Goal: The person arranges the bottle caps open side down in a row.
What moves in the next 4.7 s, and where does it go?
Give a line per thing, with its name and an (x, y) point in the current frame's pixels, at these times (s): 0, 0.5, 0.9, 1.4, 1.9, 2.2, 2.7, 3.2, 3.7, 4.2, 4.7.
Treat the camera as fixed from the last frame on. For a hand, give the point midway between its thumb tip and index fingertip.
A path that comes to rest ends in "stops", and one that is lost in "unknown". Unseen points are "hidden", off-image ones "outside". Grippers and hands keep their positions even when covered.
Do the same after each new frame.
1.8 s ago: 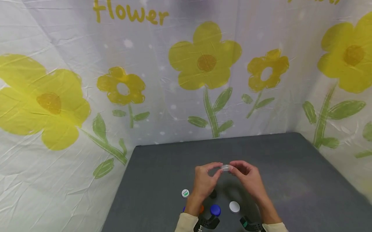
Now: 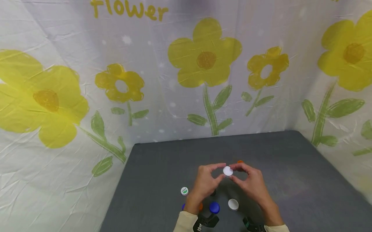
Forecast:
white bottle cap: (228, 171) (228, 178) (228, 184) (228, 188) stops
left hand: (222, 170) (223, 176) (223, 183) (223, 187) (223, 181) (225, 170) (232, 158) (235, 156) (235, 161) stops
right hand: (226, 172) (227, 179) (227, 185) (226, 189) (229, 184) (233, 175) (239, 160) (241, 156) (239, 160) stops

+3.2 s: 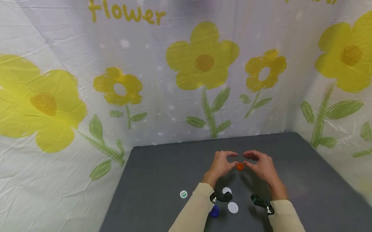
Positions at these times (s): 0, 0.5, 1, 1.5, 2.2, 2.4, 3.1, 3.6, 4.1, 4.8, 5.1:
orange bottle cap: (240, 166) (240, 167) (240, 167) (240, 167) (239, 161) (239, 160) (233, 167) (231, 170) (229, 167) (237, 171) (241, 179)
left hand: (234, 158) (235, 163) (236, 165) (235, 165) (235, 159) (234, 158) (227, 164) (227, 168) (223, 165) (231, 169) (235, 177)
right hand: (240, 158) (239, 162) (238, 165) (238, 165) (238, 159) (237, 159) (231, 164) (230, 166) (230, 168) (235, 171) (238, 177)

